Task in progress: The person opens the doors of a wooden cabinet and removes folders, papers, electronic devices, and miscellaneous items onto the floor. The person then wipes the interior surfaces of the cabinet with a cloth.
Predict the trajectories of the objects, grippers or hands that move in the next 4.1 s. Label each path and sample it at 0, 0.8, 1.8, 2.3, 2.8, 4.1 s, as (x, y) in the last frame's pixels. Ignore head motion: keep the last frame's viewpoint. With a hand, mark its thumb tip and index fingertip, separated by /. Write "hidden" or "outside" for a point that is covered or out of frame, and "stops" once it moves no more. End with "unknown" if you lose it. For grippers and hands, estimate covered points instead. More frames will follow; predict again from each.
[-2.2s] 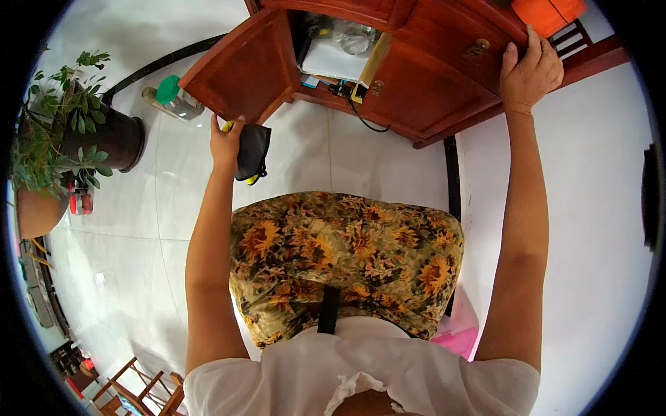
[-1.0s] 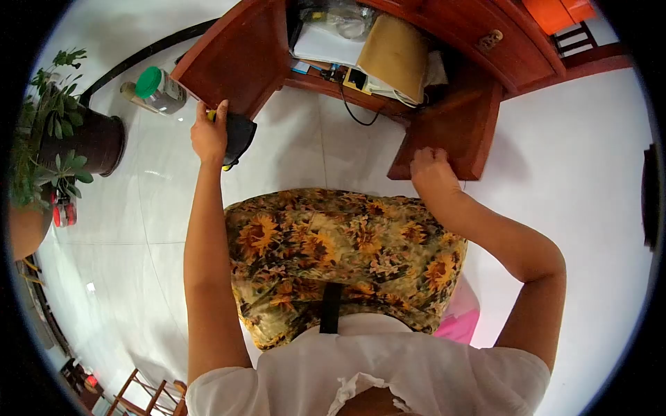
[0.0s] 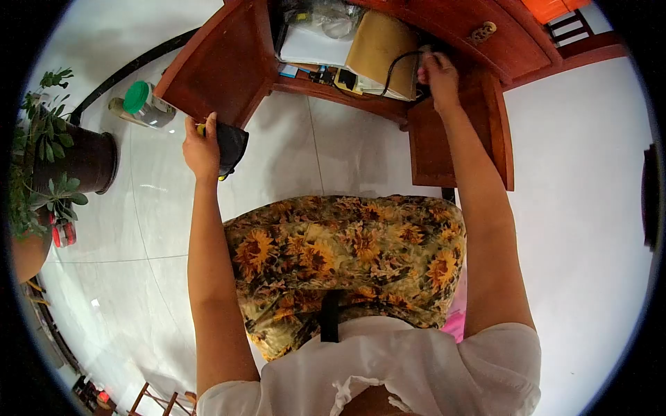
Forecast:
tan paper folder: (383, 54) (383, 54) (380, 42) (364, 39) (366, 46) (364, 49)
black power cord: (389, 75) (382, 94) hidden hidden (350, 109) (350, 109)
right hand: (424, 59)/(421, 56) (392, 62)/(406, 44) (375, 85)/(386, 80) (371, 49)/(374, 39) (337, 60)/(327, 49) (340, 52)/(339, 44)

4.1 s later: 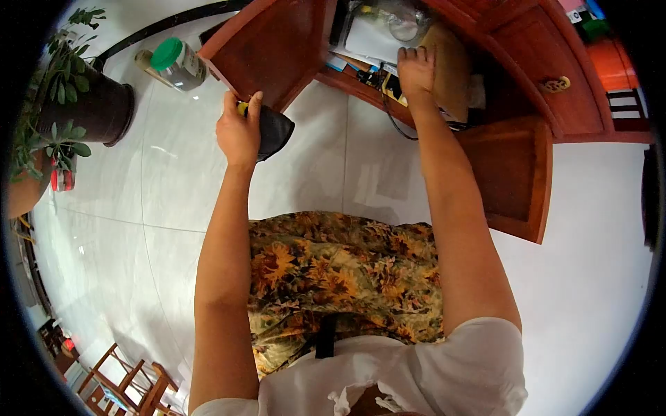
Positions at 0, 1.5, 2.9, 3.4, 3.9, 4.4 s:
black and yellow cleaning cloth: (273, 132) (282, 134) (275, 154) (344, 93) (342, 86) (412, 135)
black power cord: (396, 125) (438, 116) hidden hidden hidden hidden
left hand: (260, 94)/(244, 98) (270, 93)/(252, 96) (270, 92)/(259, 95) (259, 85)/(238, 89) stops
right hand: (406, 63)/(406, 53) (417, 115)/(425, 116) (285, 143)/(282, 128) (347, 91)/(348, 80) (349, 96)/(344, 87) (422, 139)/(418, 127)

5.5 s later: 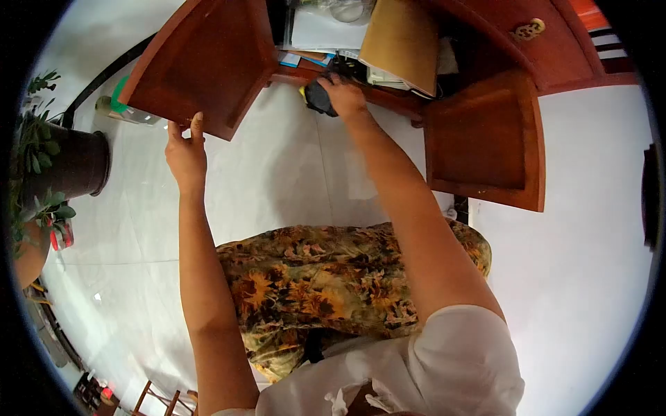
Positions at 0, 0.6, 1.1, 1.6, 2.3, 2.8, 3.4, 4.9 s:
wooden cabinet door: (203, 69) (203, 69) (203, 55) (201, 59) (208, 50) stops
black and yellow cleaning cloth: (321, 97) (396, 122) (377, 125) (613, 59) (373, 183) (400, 135) (381, 161) (338, 187)
tan paper folder: (401, 46) (401, 46) (401, 46) (401, 46) (401, 46) (404, 47) (396, 44) (202, 198)
left hand: (201, 114)/(185, 112) (192, 115)/(181, 119) (184, 111)/(175, 118) (179, 122)/(165, 128) (186, 115)/(186, 126) (375, 57)/(362, 66) (377, 41)/(375, 41) (183, 232)/(186, 231)
right hand: (333, 91)/(320, 80) (413, 122)/(407, 110) (409, 121)/(411, 94) unknown

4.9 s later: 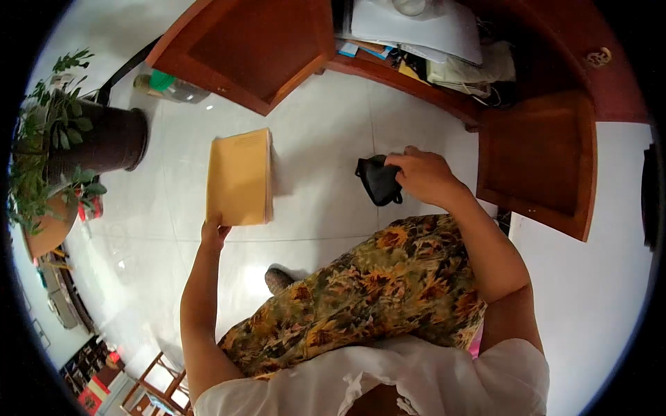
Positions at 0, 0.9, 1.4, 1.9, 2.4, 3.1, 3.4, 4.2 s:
black and yellow cleaning cloth: (379, 180) (417, 191) stops
clear plastic bag of small items: (412, 6) (412, 6) outside (393, 7) (398, 61) (332, 158) (320, 166) (302, 188)
left hand: (218, 210)/(220, 209) (240, 164)/(232, 158) (240, 176)/(240, 173) (326, 114)/(323, 105) (345, 33)/(336, 25) (266, 163)/(271, 152) (266, 168)/(273, 161) (256, 178)/(260, 166)
right hand: (407, 174)/(393, 166) (401, 113)/(412, 105) (386, 0)/outside (399, 56)/(396, 51) (417, 113)/(415, 112) (372, 185)/(375, 184) (374, 177)/(347, 159) (347, 172)/(329, 160)

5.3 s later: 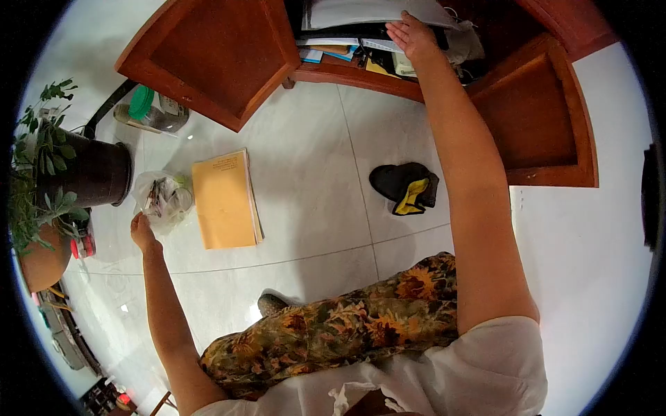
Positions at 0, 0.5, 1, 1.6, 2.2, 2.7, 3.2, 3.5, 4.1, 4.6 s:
white paper stack with flat black device: (377, 15) (375, 20) (377, 21) (389, 30) (387, 48) (316, 159) (239, 215) (221, 215) (221, 210) (224, 215)
black power cord: hidden hidden hidden hidden hidden (425, 140) (369, 154) (343, 177) (321, 179) (321, 179)
loose white printed sheets: hidden hidden hidden hidden (357, 27) (357, 27) (357, 27) (357, 27) (357, 27) (346, 18)
left hand: (143, 215)/(142, 211) (149, 211)/(139, 211) (151, 216)/(143, 216) (158, 210)/(149, 208) (146, 207)/(130, 205) (232, 188)/(237, 182) (206, 223)/(220, 223) (194, 227)/(205, 228) (196, 231)/(201, 231) (194, 234)/(187, 234)
right hand: (402, 13)/(398, 18) (389, 26)/(385, 32) (396, 29)/(392, 36) (418, 32)/(413, 36) (421, 51)/(421, 55) (343, 155)/(351, 142) (249, 214)/(257, 196) (224, 210)/(234, 197) (334, 59)/(340, 57) (381, 19)/(385, 23)

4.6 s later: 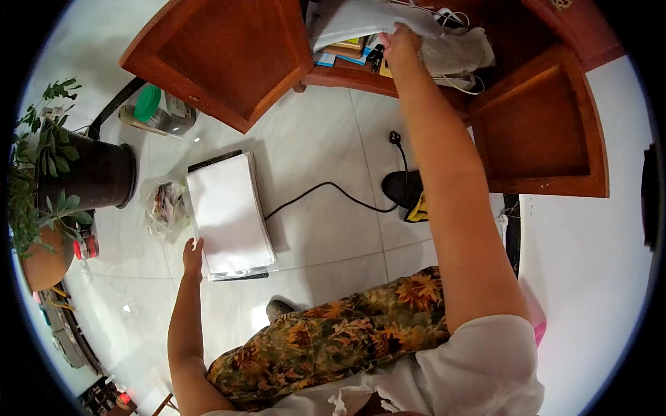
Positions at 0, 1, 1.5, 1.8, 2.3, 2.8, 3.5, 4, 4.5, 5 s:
loose white printed sheets: (366, 21) (259, 189) (221, 219) (221, 214) stops
folded cream fabric bag: (456, 53) (456, 53) (456, 53) (456, 53) (451, 51) (450, 52) (437, 46) (335, 117) (244, 209) (197, 208)
white electronic device with cord: hidden hidden hidden hidden hidden (450, 80) (441, 74) (362, 141) (269, 233) (246, 221)
left hand: (201, 239)/(194, 239) (227, 220)/(223, 202) (196, 226)/(194, 218) (189, 223)/(177, 213) (220, 218)/(206, 201) (222, 216)/(215, 207) (221, 221)/(215, 211) (218, 201)/(214, 192) (225, 222)/(229, 214) (186, 220)/(189, 216)
right hand: (397, 22)/(400, 27) (238, 204)/(240, 170) (286, 210)/(289, 207) (301, 157)/(305, 147) (452, 60)/(451, 72) (460, 57)/(451, 64) (434, 55)/(436, 59) (338, 147)/(343, 135) (262, 236)/(269, 216) (249, 234)/(254, 210)

